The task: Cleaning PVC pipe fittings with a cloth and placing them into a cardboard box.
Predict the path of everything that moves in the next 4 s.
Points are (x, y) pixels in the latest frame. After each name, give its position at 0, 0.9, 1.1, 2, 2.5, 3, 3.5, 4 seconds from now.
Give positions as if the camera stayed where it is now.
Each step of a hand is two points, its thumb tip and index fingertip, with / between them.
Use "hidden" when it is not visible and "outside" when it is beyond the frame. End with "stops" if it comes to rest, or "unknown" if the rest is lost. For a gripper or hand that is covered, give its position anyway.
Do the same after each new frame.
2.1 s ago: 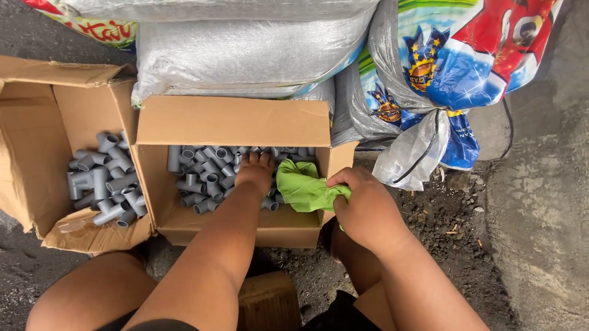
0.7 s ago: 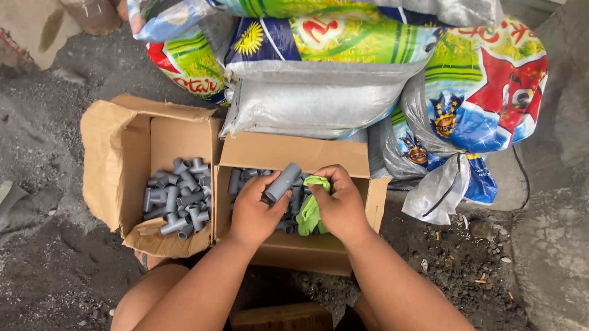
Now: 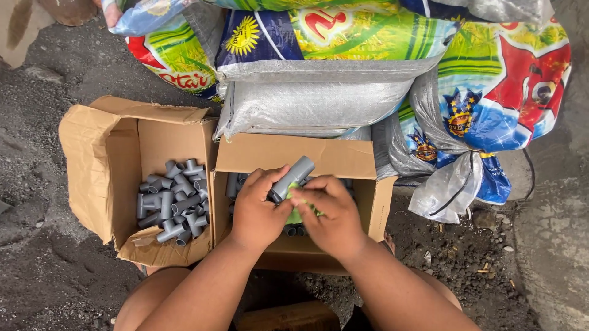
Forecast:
green cloth: (296, 211) (312, 208) (303, 214) (305, 209) (304, 208) (296, 207) (294, 209) (299, 212)
gray PVC tee fitting: (292, 179) (298, 192) (302, 188) (300, 182) (298, 177) (291, 175) (291, 178) (292, 186)
left hand: (295, 192)/(286, 167) (300, 197)/(293, 186) (297, 198)/(294, 191) (294, 195)/(284, 179) (299, 192)/(283, 179) (287, 185)/(275, 177) (287, 190)/(274, 181) (294, 198)/(282, 187)
right hand: (298, 200)/(291, 190) (320, 182)/(314, 171) (310, 197)/(302, 185) (313, 186)/(309, 177) (318, 179)/(313, 172) (311, 183)/(305, 179) stops

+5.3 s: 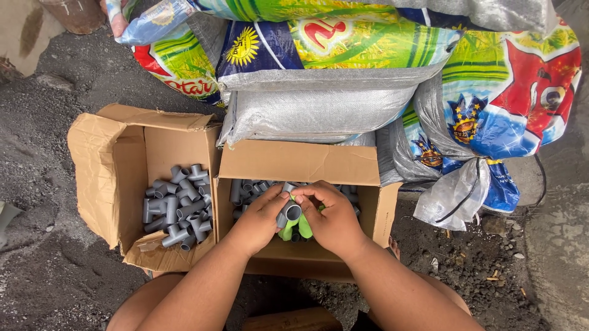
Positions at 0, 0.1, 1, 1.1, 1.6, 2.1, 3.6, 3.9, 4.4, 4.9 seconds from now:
green cloth: (298, 226) (295, 228) (291, 223) (291, 223) (291, 223) (292, 222) (333, 222) (289, 231) (305, 218) (297, 218)
gray PVC tee fitting: (289, 207) (288, 207) (290, 193) (290, 193) (290, 192) (289, 193) (289, 197) (289, 197) (290, 200) (284, 200)
left hand: (286, 191)/(299, 190) (283, 190)/(294, 182) (294, 199)/(287, 181) (294, 199)/(288, 179) (293, 198)/(285, 179) (286, 195)/(281, 181) (270, 187)/(288, 190) (276, 190)/(291, 190) (301, 211)/(293, 178) (290, 208)/(271, 165)
right hand: (301, 195)/(293, 191) (301, 203)/(294, 200) (308, 187)/(308, 183) (307, 187)/(306, 183) (304, 191)/(299, 183) (308, 190)/(306, 186) (281, 223)/(277, 220) (291, 211)/(284, 206) (306, 185)/(301, 178) (307, 186)/(302, 180)

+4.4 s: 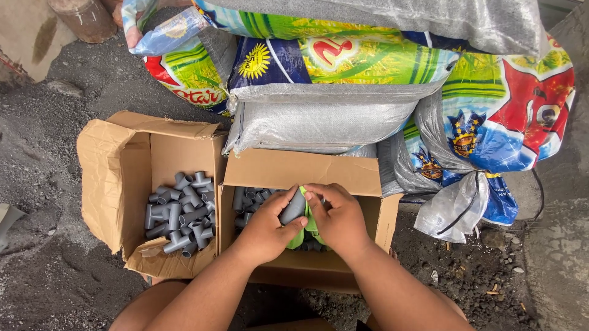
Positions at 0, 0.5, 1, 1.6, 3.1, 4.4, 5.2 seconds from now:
green cloth: (308, 225) (301, 225) (295, 238) (298, 233) (292, 231) (289, 233) (300, 239)
gray PVC tee fitting: (294, 208) (289, 207) (292, 209) (291, 207) (283, 195) (270, 200) (296, 212)
left hand: (304, 219)/(297, 187) (294, 215)/(276, 173) (292, 219)/(285, 180) (296, 215)/(297, 188) (286, 202)/(282, 185) (282, 205)/(271, 202) (294, 223)/(291, 204)
right hand: (310, 193)/(305, 187) (311, 194)/(307, 188) (297, 210)/(291, 205) (302, 206)/(297, 201) (299, 211)/(297, 206) (289, 221)/(293, 199) (307, 222)/(308, 206)

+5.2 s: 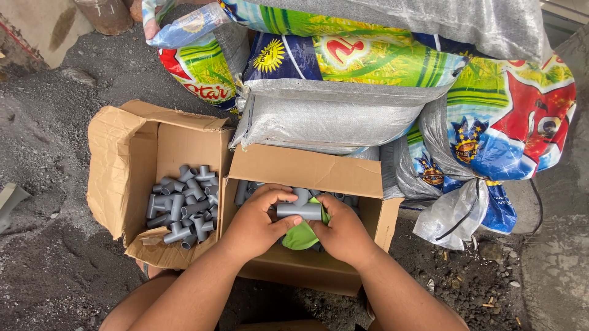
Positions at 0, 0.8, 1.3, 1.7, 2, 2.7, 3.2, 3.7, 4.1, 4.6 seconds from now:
green cloth: (302, 235) (307, 236) (299, 241) (291, 240) (293, 239) (311, 224) (306, 228) (290, 234) (291, 238) (295, 230)
gray PVC tee fitting: (299, 208) (294, 202) (294, 217) (283, 215) (285, 213) (303, 204) (307, 204) (293, 205) (299, 202) (303, 196)
left hand: (297, 218)/(296, 199) (291, 213)/(286, 199) (302, 224)/(296, 207) (296, 219)/(298, 207) (298, 216)/(298, 205) (297, 224)/(290, 209) (296, 215)/(294, 216) (271, 196)/(279, 202) (289, 200)/(283, 204) (289, 201)/(290, 202)
right hand: (310, 218)/(311, 203) (312, 208)/(308, 209) (304, 213)/(302, 201) (298, 218)/(295, 208) (306, 222)/(302, 205) (327, 214)/(324, 205) (322, 215)/(313, 209) (303, 226)/(294, 225) (295, 231)/(290, 226) (302, 222)/(296, 213)

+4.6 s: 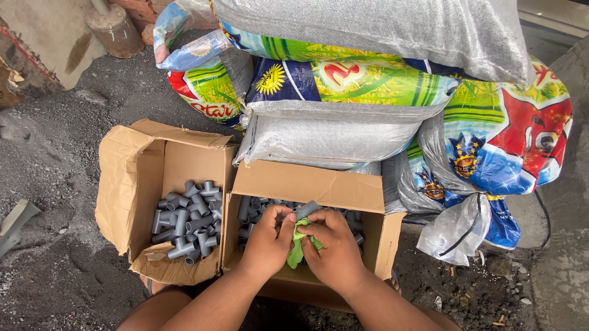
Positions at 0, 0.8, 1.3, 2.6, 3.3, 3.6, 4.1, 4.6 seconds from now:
green cloth: (298, 245) (299, 250) (298, 251) (287, 249) (288, 244) (288, 242) (293, 229) (290, 241)
gray PVC tee fitting: (306, 211) (295, 220) (291, 225) (289, 209) (279, 214) (279, 212) (281, 212) (274, 220)
left hand: (292, 216)/(293, 217) (295, 219)/(293, 225) (301, 228)/(294, 222) (282, 231)/(273, 221) (276, 230)/(277, 224) (278, 227)/(275, 222) (280, 230)/(276, 222) (275, 234)/(259, 231)
right hand: (305, 236)/(299, 227) (304, 234)/(301, 221) (310, 232)/(300, 218) (293, 232)/(279, 217) (294, 219)/(292, 202) (295, 221)/(296, 189) (279, 239)/(287, 200) (268, 248)/(274, 208)

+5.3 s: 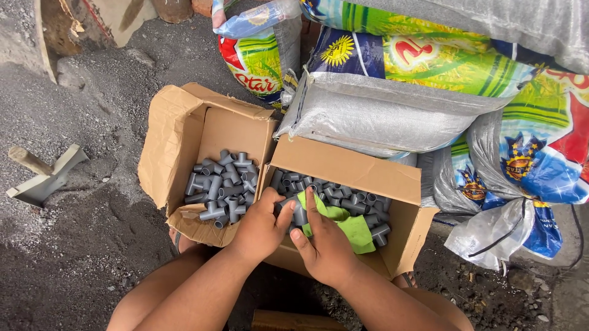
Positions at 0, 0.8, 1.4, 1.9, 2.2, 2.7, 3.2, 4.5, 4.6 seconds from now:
green cloth: (342, 225) (327, 217) (377, 222) (381, 222) (385, 221) (389, 219) (368, 218) (395, 217) (353, 214)
gray PVC tee fitting: (294, 208) (245, 182) hidden hidden hidden hidden hidden hidden hidden
gray PVC tee fitting: hidden hidden hidden hidden hidden (298, 199) (339, 202) (342, 180) (340, 180)
left hand: (291, 205)/(283, 205) (243, 190)/(235, 190) (276, 197)/(265, 191) (311, 229)/(302, 210) (309, 229)/(304, 209) (302, 220)/(298, 212) (332, 186)/(328, 205) (325, 179)/(333, 178) (329, 177)/(340, 181)
right hand: (294, 232)/(309, 190) (341, 197)/(337, 185) (423, 181)/(421, 170) (376, 244)/(369, 225) (368, 250)/(364, 233) (369, 244)/(366, 229) (375, 213)/(368, 210) (344, 199)/(343, 183) (362, 190)/(360, 174)

